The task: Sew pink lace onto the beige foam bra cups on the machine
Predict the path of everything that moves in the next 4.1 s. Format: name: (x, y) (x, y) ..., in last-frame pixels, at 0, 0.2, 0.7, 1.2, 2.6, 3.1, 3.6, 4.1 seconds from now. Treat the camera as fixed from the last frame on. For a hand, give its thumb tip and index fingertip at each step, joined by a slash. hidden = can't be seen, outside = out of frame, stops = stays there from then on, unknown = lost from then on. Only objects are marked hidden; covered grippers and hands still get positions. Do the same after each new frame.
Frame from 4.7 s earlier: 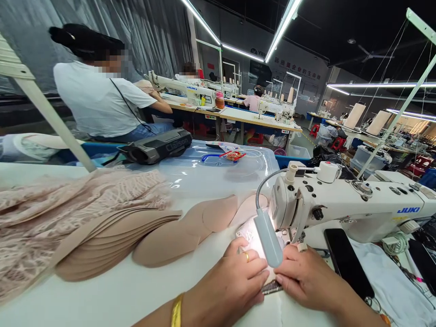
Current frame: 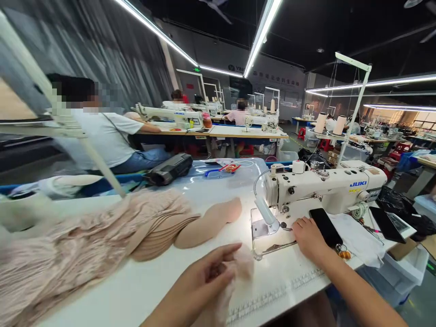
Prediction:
pink lace piece: (235, 277) (247, 267) (245, 280) (232, 271) (245, 299) (243, 297) (242, 313) (251, 326)
pink lace piece: (213, 311) (218, 323) outside hidden (145, 287) stops
metal thread snips: hidden (269, 264) (259, 263) (300, 224) stops
left hand: (231, 266)/(237, 246) (250, 270)/(254, 244) (248, 276)/(256, 243) unknown
right hand: (296, 229)/(291, 236) (269, 265)/(270, 268) (262, 262)/(263, 269) (292, 244)/(287, 235) (255, 274)/(258, 271) (259, 272)/(262, 277) (258, 274)/(257, 280) (256, 281)/(253, 288)

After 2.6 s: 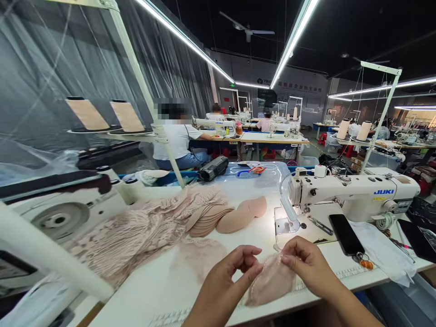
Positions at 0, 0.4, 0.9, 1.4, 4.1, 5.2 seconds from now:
pink lace piece: (271, 280) (270, 277) (269, 290) (277, 301) (261, 214) (254, 232)
left hand: (258, 262)/(257, 254) (260, 266)/(258, 261) (260, 263)/(259, 273) (284, 277)/(276, 291) (263, 238)/(260, 246) (276, 244)/(276, 251)
right hand: (281, 259)/(283, 258) (284, 258)/(286, 263) (283, 259)/(282, 265) (282, 264)/(279, 270) (283, 236)/(273, 239) (295, 246)/(286, 250)

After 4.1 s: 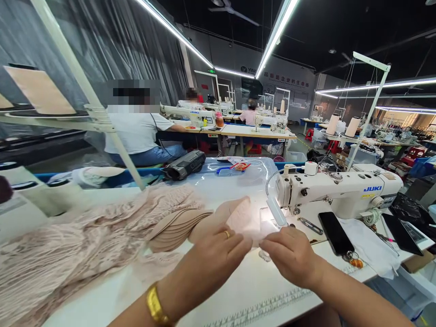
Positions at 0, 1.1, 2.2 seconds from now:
pink lace piece: (244, 221) (237, 237) (237, 239)
left hand: (246, 250)/(242, 259) (262, 251)/(262, 259) (263, 253)/(267, 257)
right hand: (271, 246)/(259, 251) (283, 252)/(274, 257) (285, 256)/(275, 262)

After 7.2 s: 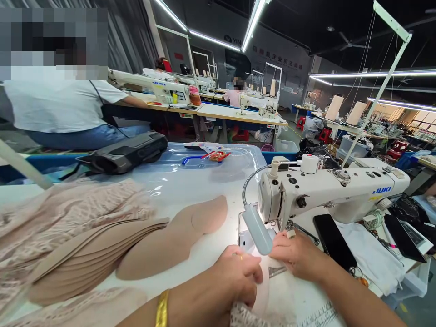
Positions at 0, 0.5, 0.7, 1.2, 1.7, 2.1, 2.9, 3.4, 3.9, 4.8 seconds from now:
pink lace piece: (253, 311) (257, 303) (256, 301) (261, 291) (261, 282) (262, 276) (265, 254) (254, 257) (260, 253) (260, 251)
beige foam bra cup: (258, 282) (258, 275) (258, 273) (256, 263) (252, 251) (250, 245) (245, 234) (250, 248) (258, 255) (264, 258)
left hand: (250, 311)/(246, 324) (248, 301)/(246, 314) (248, 302)/(245, 315) (243, 280)/(243, 292) (239, 268)/(243, 279) (247, 261)/(248, 274) (259, 253)/(280, 244) (242, 289)/(269, 267) (254, 268)/(272, 269) unknown

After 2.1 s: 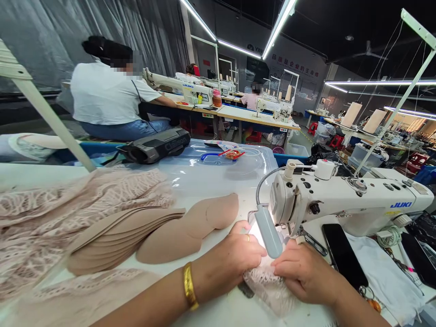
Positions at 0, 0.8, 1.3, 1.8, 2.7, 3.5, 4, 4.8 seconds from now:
pink lace piece: (267, 280) (272, 256) (262, 258) (268, 254) (267, 253) (263, 251) (263, 250) (250, 235)
beige foam bra cup: (258, 245) (254, 233) (258, 248) (266, 256) (270, 260) (266, 258) (268, 257) (256, 240)
left hand: (253, 261)/(253, 275) (266, 255)/(288, 248) (247, 290)/(275, 271) (260, 270)/(277, 274) unknown
right hand: (288, 274)/(279, 284) (294, 247)/(283, 244) (279, 268)/(267, 261) (279, 263)/(271, 259) (291, 255)/(274, 245) (295, 247)/(280, 242) (294, 248)/(282, 242) (290, 267)/(283, 279)

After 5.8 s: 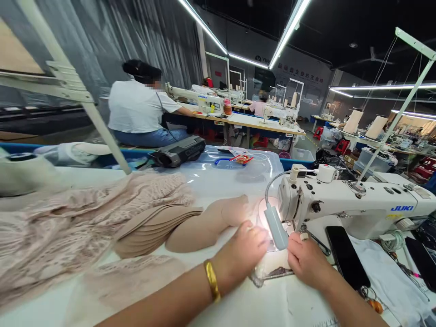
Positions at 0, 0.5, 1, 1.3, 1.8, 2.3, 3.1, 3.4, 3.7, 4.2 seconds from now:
pink lace piece: (133, 280) (156, 291) (220, 305) (221, 295) (237, 313) (235, 317) outside (237, 304) (213, 236) (245, 245)
beige foam bra cup: (191, 235) (191, 235) (191, 235) (191, 235) (205, 234) (193, 262) outside outside (217, 281) (251, 260)
right hand: (296, 251)/(290, 257) (290, 259)/(282, 267) outside/(247, 285) (257, 286)/(254, 296) (266, 259)/(263, 274) (273, 260)/(265, 268) outside/(251, 290) (269, 294)/(243, 278) (260, 279)/(248, 284) (286, 262)/(277, 269)

